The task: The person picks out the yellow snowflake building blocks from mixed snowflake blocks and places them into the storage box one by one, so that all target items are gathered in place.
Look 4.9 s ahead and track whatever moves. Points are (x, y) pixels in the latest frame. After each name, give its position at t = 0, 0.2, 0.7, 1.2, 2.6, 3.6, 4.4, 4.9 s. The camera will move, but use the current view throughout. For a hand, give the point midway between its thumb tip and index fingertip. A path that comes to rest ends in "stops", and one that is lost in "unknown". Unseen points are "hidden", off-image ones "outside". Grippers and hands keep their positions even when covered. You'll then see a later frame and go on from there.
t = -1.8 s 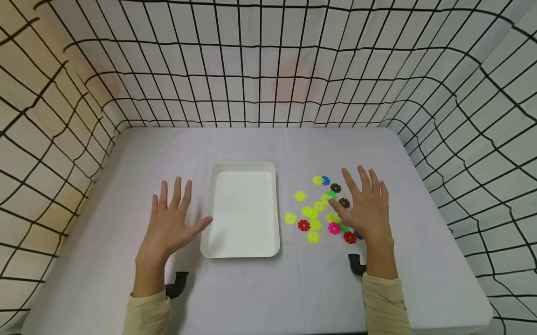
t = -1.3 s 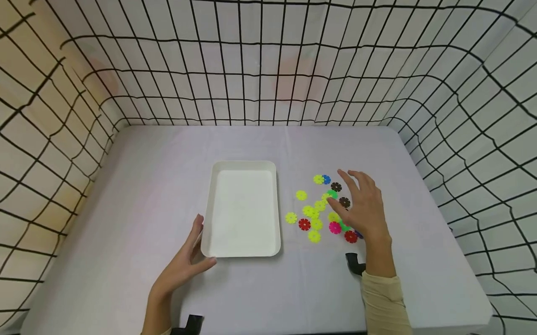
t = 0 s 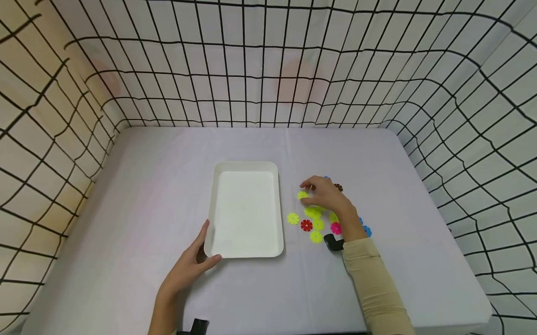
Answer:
yellow snowflake block: (302, 195) (302, 196) (302, 197) (302, 196) (224, 167) (223, 178) stops
right hand: (305, 195) (306, 197) (305, 199) (305, 199) (228, 169) (227, 179) (232, 170) (269, 161)

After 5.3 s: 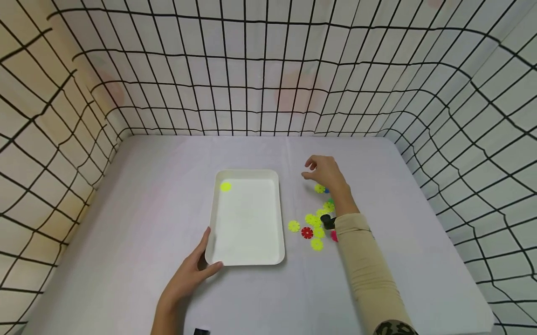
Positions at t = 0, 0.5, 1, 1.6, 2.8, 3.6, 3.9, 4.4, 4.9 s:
yellow snowflake block: (319, 188) (319, 185) (319, 187) (319, 187) (286, 173) (255, 175) (236, 179) (227, 187) (226, 192)
right hand: (307, 171) (318, 186) (322, 189) (321, 190) (290, 175) (258, 176) (241, 181) (229, 188) (229, 194)

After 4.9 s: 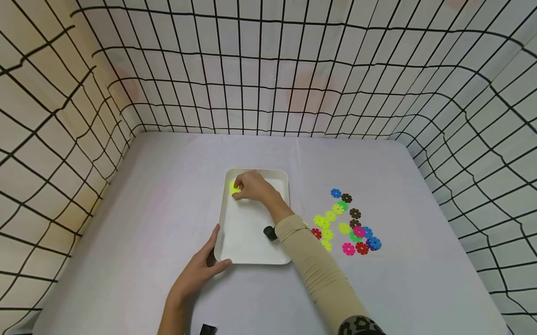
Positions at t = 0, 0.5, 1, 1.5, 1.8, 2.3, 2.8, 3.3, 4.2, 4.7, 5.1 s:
right hand: (239, 193) (237, 196) (237, 196) (238, 196) (241, 193) (263, 185) (279, 188) (292, 196) (301, 222) (305, 228) (305, 228)

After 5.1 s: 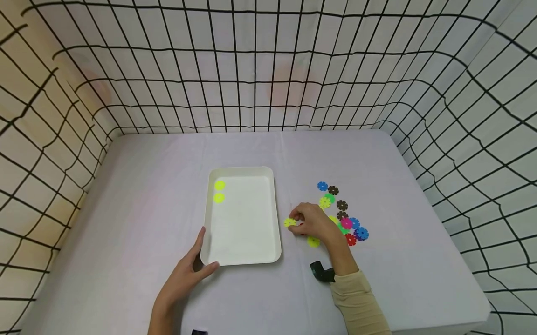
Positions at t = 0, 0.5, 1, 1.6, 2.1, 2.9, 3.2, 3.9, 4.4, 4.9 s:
yellow snowflake block: (289, 222) (288, 222) (288, 215) (288, 206) (273, 201) (225, 186) (216, 193) (219, 205) (217, 209) (217, 210)
right hand: (293, 224) (292, 224) (292, 218) (292, 209) (277, 203) (229, 188) (222, 195) (224, 206) stops

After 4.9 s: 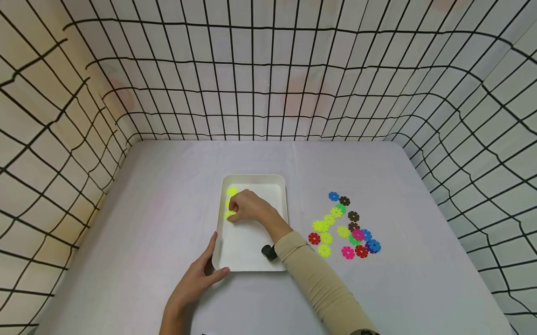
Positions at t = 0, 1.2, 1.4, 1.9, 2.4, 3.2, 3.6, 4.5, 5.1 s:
right hand: (234, 215) (235, 210) (240, 206) (266, 202) (295, 206) (318, 222) (319, 224) stops

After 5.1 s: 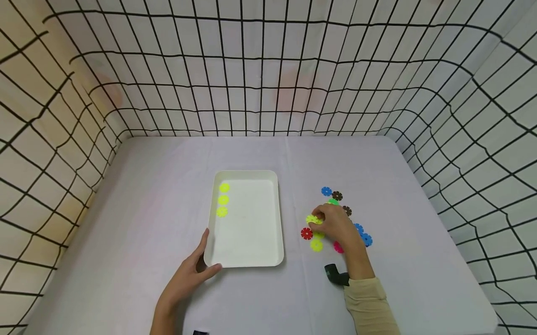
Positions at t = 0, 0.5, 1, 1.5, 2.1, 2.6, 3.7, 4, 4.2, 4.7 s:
yellow snowflake block: (311, 219) (308, 216) (299, 210) (285, 204) (252, 201) (231, 203) (220, 221) stops
right hand: (314, 221) (311, 218) (303, 211) (288, 206) (255, 202) (235, 204) (224, 222) stops

